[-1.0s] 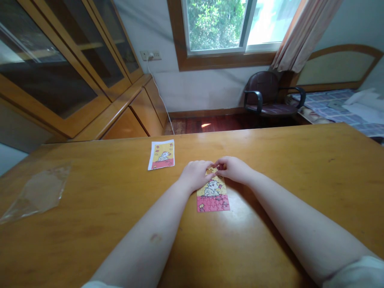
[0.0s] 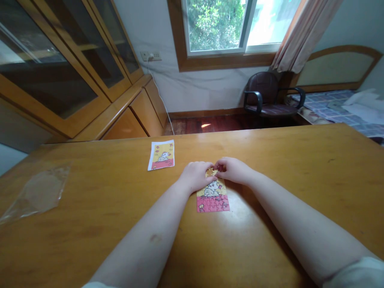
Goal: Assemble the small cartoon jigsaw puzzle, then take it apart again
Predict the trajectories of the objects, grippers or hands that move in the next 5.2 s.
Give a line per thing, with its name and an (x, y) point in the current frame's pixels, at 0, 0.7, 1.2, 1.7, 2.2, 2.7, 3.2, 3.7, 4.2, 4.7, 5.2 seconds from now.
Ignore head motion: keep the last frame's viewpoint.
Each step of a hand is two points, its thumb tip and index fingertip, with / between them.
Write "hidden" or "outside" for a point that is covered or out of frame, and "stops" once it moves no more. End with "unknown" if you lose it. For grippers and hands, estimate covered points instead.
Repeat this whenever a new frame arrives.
left hand: (216, 178)/(214, 169) (218, 183)/(215, 171) (217, 181)/(214, 167) (216, 180)/(214, 166) (213, 175)/(211, 171) (212, 174)/(210, 171) (212, 173)/(211, 168) (210, 172)/(211, 172) stops
right hand: (218, 175)/(216, 171) (221, 176)/(214, 174) (220, 175)/(215, 173) (220, 174)/(218, 171) (217, 175)/(214, 173) (215, 170)/(216, 168) (217, 170)/(216, 170) (219, 170)/(217, 173) (219, 170)/(217, 174) (224, 159)/(222, 164) (231, 153)/(229, 157)

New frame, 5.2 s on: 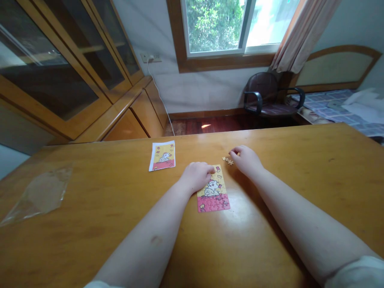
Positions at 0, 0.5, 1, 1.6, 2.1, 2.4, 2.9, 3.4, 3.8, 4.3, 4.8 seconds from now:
small yellow jigsaw piece: (226, 159) (225, 160) (222, 162) (212, 169) (210, 168) (210, 168) (210, 168) (209, 168) (209, 168) hidden hidden
left hand: (208, 173)/(215, 173) (202, 164)/(208, 161) (201, 163)/(207, 161) (201, 164)/(207, 161) (201, 164)/(207, 162) (200, 163)/(206, 163) (204, 166)/(207, 169) (203, 167)/(206, 170) (204, 168)/(208, 165) (208, 170)/(210, 166) (206, 166)/(208, 165)
right hand: (231, 153)/(230, 157) (226, 161)/(228, 162) (225, 163)/(224, 163) (215, 170)/(213, 170) (217, 169)/(215, 169) (215, 170)/(216, 174) (215, 171)/(213, 172) (215, 170)/(214, 173) (214, 171)/(212, 174) (223, 161)/(222, 163) (233, 165)/(231, 165)

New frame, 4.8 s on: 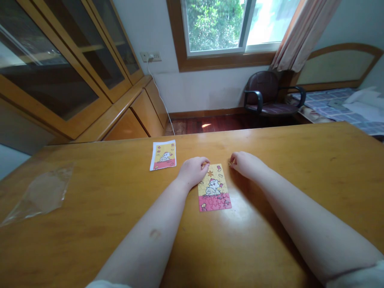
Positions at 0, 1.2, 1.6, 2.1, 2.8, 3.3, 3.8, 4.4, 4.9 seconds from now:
yellow and pink cartoon jigsaw puzzle: (214, 187) (214, 187) (214, 187) (214, 187) (214, 187) (214, 187) (214, 175) (214, 172) (214, 171)
small yellow jigsaw piece: (230, 162) (215, 175) (211, 175) (210, 175) (210, 175) (210, 174) hidden hidden hidden
left hand: (207, 165)/(209, 165) (205, 162)/(207, 163) (205, 162)/(207, 163) (205, 163)/(207, 163) (205, 163)/(207, 163) (205, 163)/(207, 163) (206, 163)/(208, 161) (213, 173)/(210, 158) (213, 169)/(210, 156)
right hand: (234, 165)/(232, 164) (218, 176)/(217, 178) (214, 178)/(212, 179) (214, 177)/(211, 177) (214, 178)/(211, 178) (213, 179)/(209, 177) (215, 170)/(213, 160) (212, 175)/(214, 158) (211, 172)/(214, 155)

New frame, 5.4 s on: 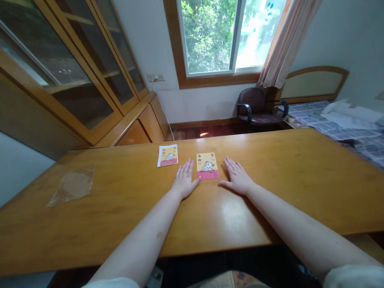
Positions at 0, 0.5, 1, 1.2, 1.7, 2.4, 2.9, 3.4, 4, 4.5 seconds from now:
right hand: (219, 183)/(224, 160) (218, 184)/(222, 164) (218, 184)/(222, 164) (221, 172)/(222, 163) (221, 153)/(220, 153) (207, 161)/(209, 154) (205, 163)/(210, 157) (206, 163)/(209, 156) (207, 162)/(212, 156) (209, 160)/(216, 158)

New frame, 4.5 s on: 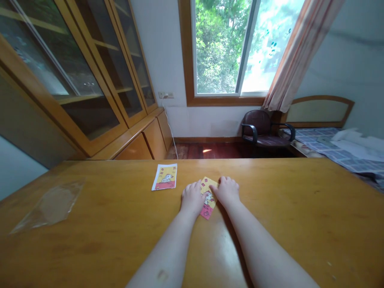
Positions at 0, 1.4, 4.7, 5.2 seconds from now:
left hand: (206, 192)/(200, 181) (199, 188)/(200, 188) (208, 194)/(207, 193) (207, 194)/(207, 193)
right hand: (212, 185)/(220, 183) (210, 184)/(208, 178) unknown

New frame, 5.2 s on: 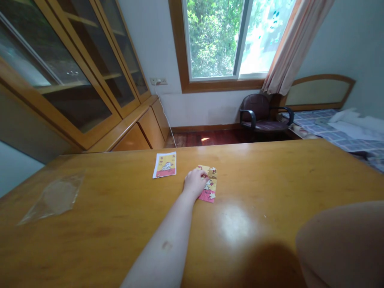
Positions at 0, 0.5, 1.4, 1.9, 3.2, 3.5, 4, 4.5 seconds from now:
yellow and pink cartoon jigsaw puzzle: (208, 183) (208, 182) (210, 181) stops
left hand: (207, 178)/(207, 178) (208, 178)/(207, 176) (208, 173)/(210, 172) (206, 171)/(207, 171) (208, 173)/(208, 170) (206, 173)/(211, 171) (217, 185)/(218, 178) (213, 178)/(214, 179)

